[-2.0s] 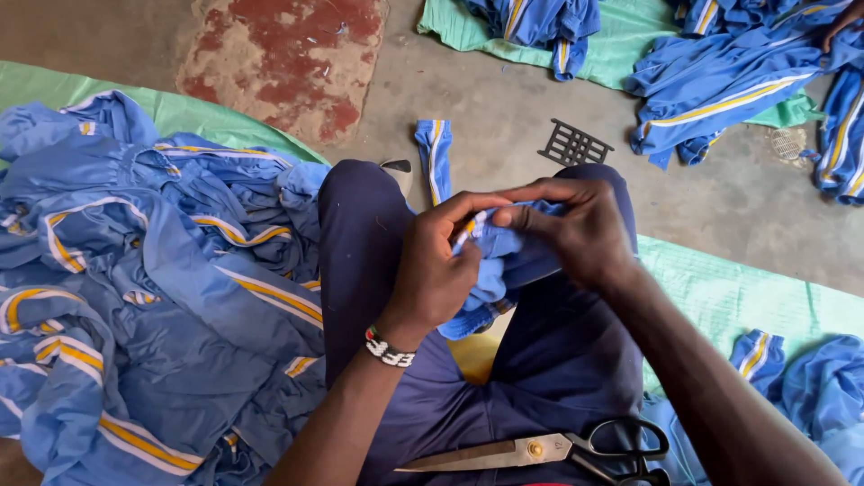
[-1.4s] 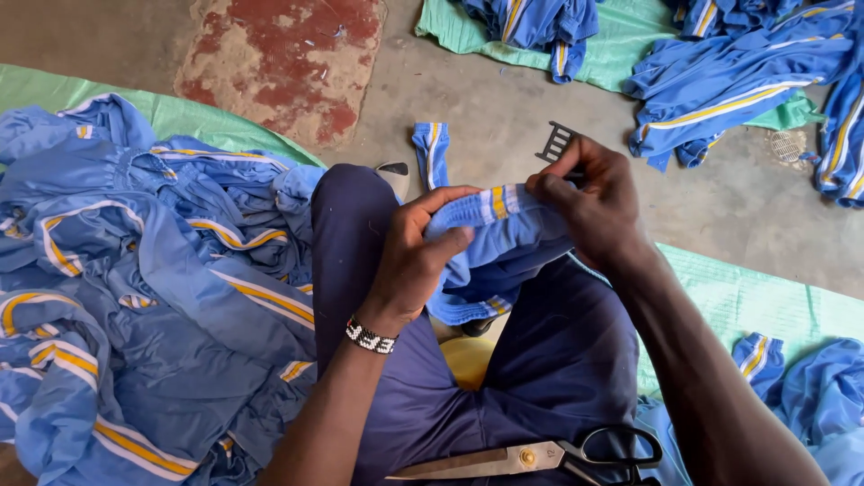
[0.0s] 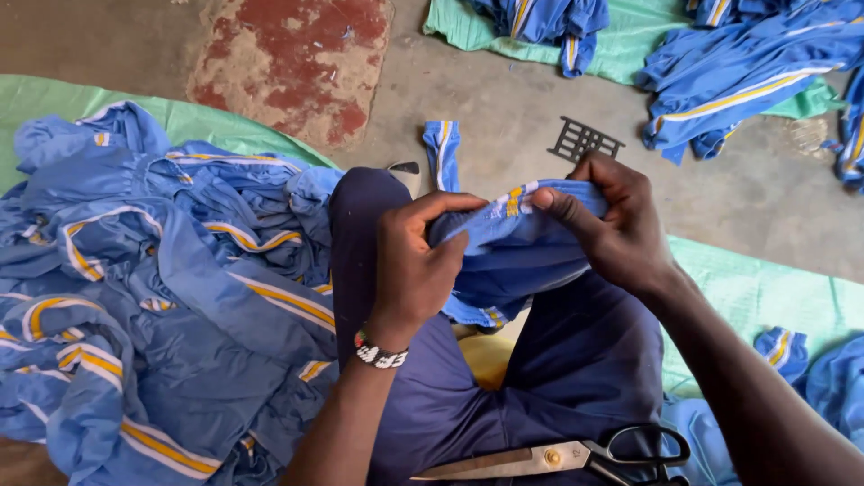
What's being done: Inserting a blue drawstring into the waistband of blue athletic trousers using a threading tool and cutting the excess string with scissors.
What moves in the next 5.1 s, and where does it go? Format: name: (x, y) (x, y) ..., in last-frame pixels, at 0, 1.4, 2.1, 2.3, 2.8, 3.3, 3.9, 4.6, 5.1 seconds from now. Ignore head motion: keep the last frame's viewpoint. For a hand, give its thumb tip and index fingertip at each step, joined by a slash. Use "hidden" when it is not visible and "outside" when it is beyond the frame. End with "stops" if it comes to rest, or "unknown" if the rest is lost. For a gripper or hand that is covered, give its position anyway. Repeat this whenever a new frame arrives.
blue athletic trousers with yellow and white stripes: (513, 250) (549, 232) (539, 250) (521, 249) (523, 234) (530, 227) (423, 207) (522, 239) (508, 249)
left hand: (464, 232)/(480, 207) (519, 231)/(516, 169) (529, 215)/(530, 221) (515, 207)/(523, 217) (493, 196)/(489, 225) (486, 200)/(492, 216) (327, 199)/(346, 175) (478, 185)/(473, 185) (468, 192)/(479, 204)
right hand: (536, 202)/(572, 209) (621, 160)/(631, 172) (561, 188)/(571, 196) (527, 176)/(533, 198) (611, 176)/(611, 177) (628, 159)/(630, 157) (549, 152)/(568, 136) (552, 167)/(569, 169) (520, 195)/(528, 166)

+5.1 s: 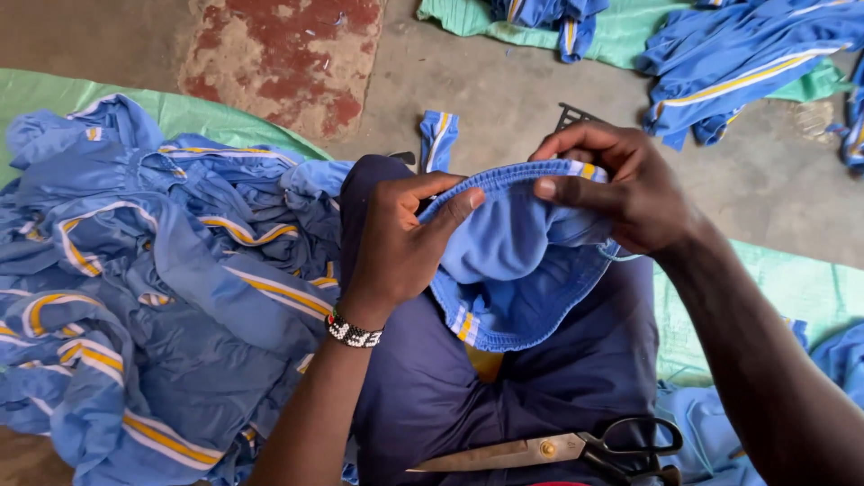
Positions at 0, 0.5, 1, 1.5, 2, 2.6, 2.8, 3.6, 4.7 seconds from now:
blue athletic trousers with yellow and white stripes: (516, 250) (507, 267) (505, 262) (506, 264) (511, 271) (530, 250) (519, 219) (581, 243) (559, 257)
thin blue drawstring: (621, 257) (599, 264) (581, 271) (581, 275) (572, 283) (619, 272) (610, 246) (657, 264) (641, 326)
left hand: (478, 192)/(488, 204) (450, 224)/(467, 201) (486, 213)/(486, 230) (496, 214)/(494, 232) (502, 212)/(478, 248) (486, 183)/(476, 224) (473, 173)/(491, 163) (531, 213)/(528, 204) (478, 235)/(509, 206)
right hand: (529, 195)/(538, 166) (516, 203)/(523, 182) (542, 179)/(532, 183) (547, 181)/(544, 188) (565, 172)/(521, 217) (587, 206)/(600, 196) (585, 161)/(581, 141) (581, 176)/(621, 172) (562, 202)/(578, 190)

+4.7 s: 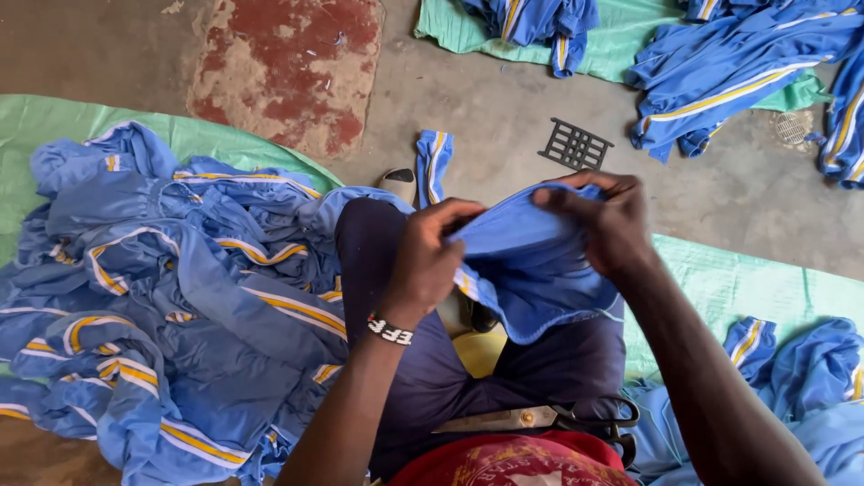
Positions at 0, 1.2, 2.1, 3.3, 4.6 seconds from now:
blue athletic trousers with yellow and white stripes: (533, 257) (501, 242) (476, 235) (487, 233) (505, 234)
thin blue drawstring: (607, 316) (576, 298) hidden hidden hidden
left hand: (459, 239)/(486, 211) (450, 205)/(433, 242) (392, 211)/(388, 241) (426, 233)/(433, 211) (483, 233)/(483, 230)
right hand: (534, 205)/(548, 194) (529, 188)/(529, 197) (656, 173)/(666, 163) (503, 171)/(507, 179) (519, 189)/(523, 195)

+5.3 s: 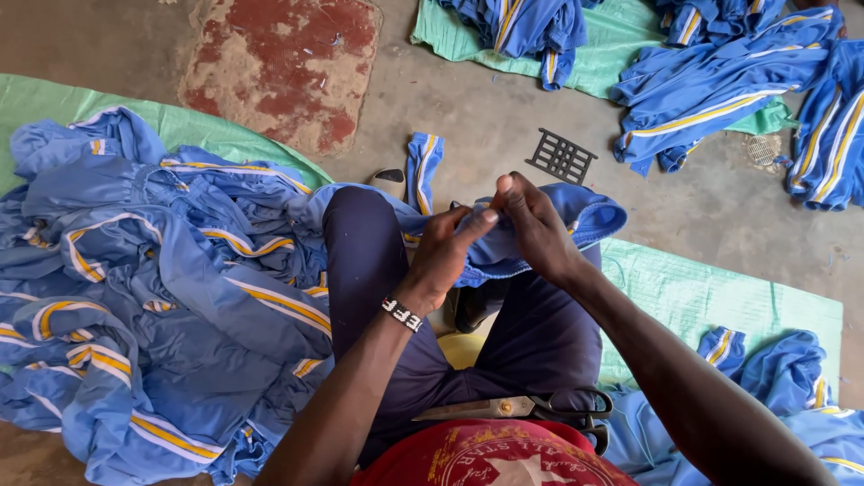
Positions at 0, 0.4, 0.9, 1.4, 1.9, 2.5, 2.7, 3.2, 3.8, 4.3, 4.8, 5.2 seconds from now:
blue athletic trousers with yellow and white stripes: (499, 243) (512, 231) (475, 211) (439, 220) (512, 226) (493, 224) (486, 227) (489, 238) (482, 261) (490, 228) (496, 213) (464, 223)
thin blue drawstring: hidden (548, 249) (557, 246) (576, 204) hidden hidden hidden hidden (570, 220) (556, 231) (550, 240) (526, 224)
left hand: (490, 219)/(491, 235) (485, 211)/(466, 244) (461, 159)/(460, 171) (325, 180)/(332, 187) (502, 162)/(508, 165) (417, 207)/(436, 188) (441, 213)/(459, 192) (451, 239)/(460, 211) (481, 214)/(478, 236) (457, 203)/(444, 253) (478, 183)/(494, 197) (358, 223)/(374, 216)
right hand: (504, 184)/(492, 219) (547, 191)/(546, 210) (529, 208)/(550, 201) (621, 156)/(620, 151) (529, 200)/(539, 146) (496, 177)/(504, 171) (514, 179)/(522, 187) (496, 201)/(509, 194) (482, 185)/(488, 210) (581, 154)/(585, 171) (509, 180)/(504, 151) (613, 161)/(627, 151)

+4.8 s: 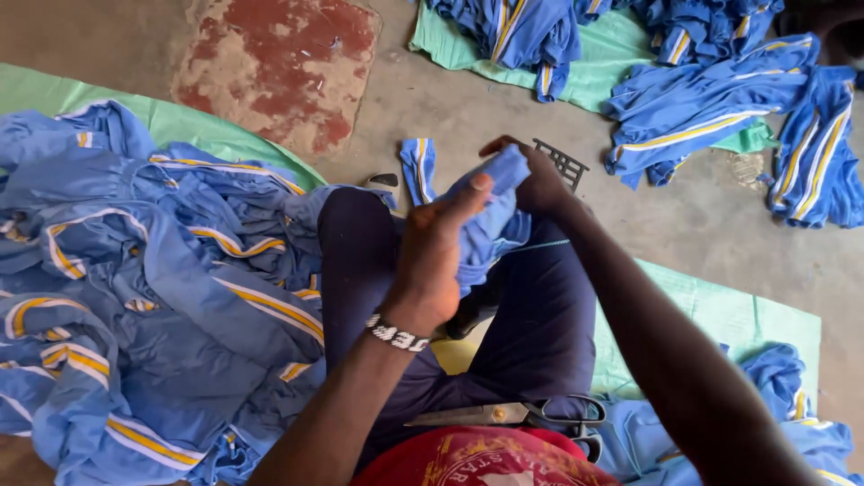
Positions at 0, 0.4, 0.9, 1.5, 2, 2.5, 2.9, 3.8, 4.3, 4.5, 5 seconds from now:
blue athletic trousers with yellow and white stripes: (489, 216) (457, 226) (505, 210) (499, 227) (499, 240) (496, 256) (482, 248) (469, 216) (463, 221) (518, 197) (488, 237)
thin blue drawstring: (543, 244) (518, 228) (492, 255) (552, 259) (567, 243) (582, 225) (553, 238) (500, 261) (496, 240) (538, 256) (508, 261)
left hand: (469, 187)/(485, 201) (346, 226)/(362, 220) (456, 178)/(457, 182) (443, 217)/(460, 200) (455, 228)/(457, 203) (476, 227)/(477, 246) (465, 212)/(442, 249) (409, 197)/(415, 213) (363, 179)/(354, 220) (484, 176)/(492, 203) (481, 196)/(484, 185)
right hand: (502, 182)/(498, 154) (607, 164)/(621, 154) (519, 172)/(551, 164) (531, 172)/(533, 171) (487, 209)/(499, 192) (492, 201)/(499, 205) (547, 162)/(480, 207) (542, 158)/(550, 143) (643, 207)/(663, 141) (536, 248)/(553, 117) (462, 198)/(472, 166)

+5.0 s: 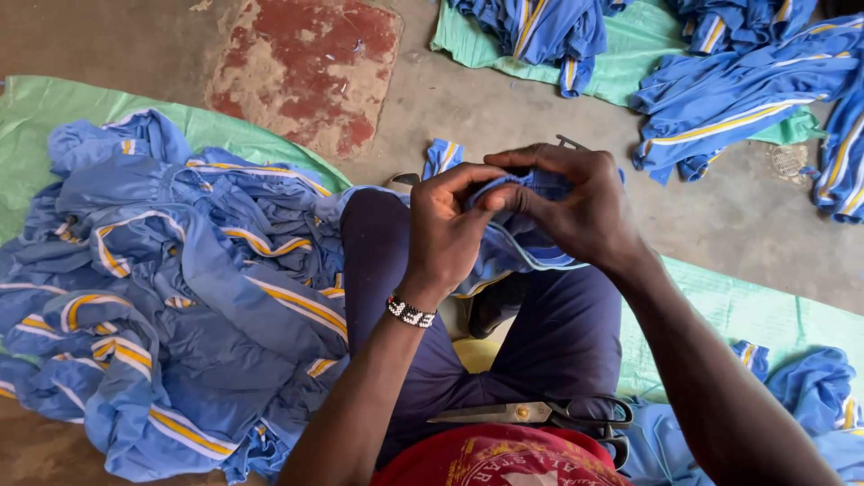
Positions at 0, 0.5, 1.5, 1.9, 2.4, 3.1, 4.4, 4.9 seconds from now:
blue athletic trousers with yellow and white stripes: (513, 236) (527, 231) (519, 229) (529, 203) (487, 264) (506, 215) (451, 252) (521, 257)
thin blue drawstring: (533, 261) (534, 264) (514, 264) (569, 252) (592, 260) (606, 253) (549, 281) (531, 295)
thin threading tool: hidden hidden (490, 203) (497, 195) (507, 184) hidden hidden hidden
left hand: (506, 195)/(510, 183) (504, 224)/(515, 219) (499, 184)/(501, 198) (452, 185)/(460, 178) (502, 199)/(479, 207) (500, 229)/(491, 216) (430, 171)/(422, 210) (522, 209)/(527, 222)
right hand: (488, 196)/(499, 164) (537, 182)/(553, 189) (533, 168)/(526, 188) (479, 181)/(468, 203) (515, 184)/(484, 195) (552, 160)/(518, 158) (660, 173)/(664, 179) (531, 251)/(544, 221)

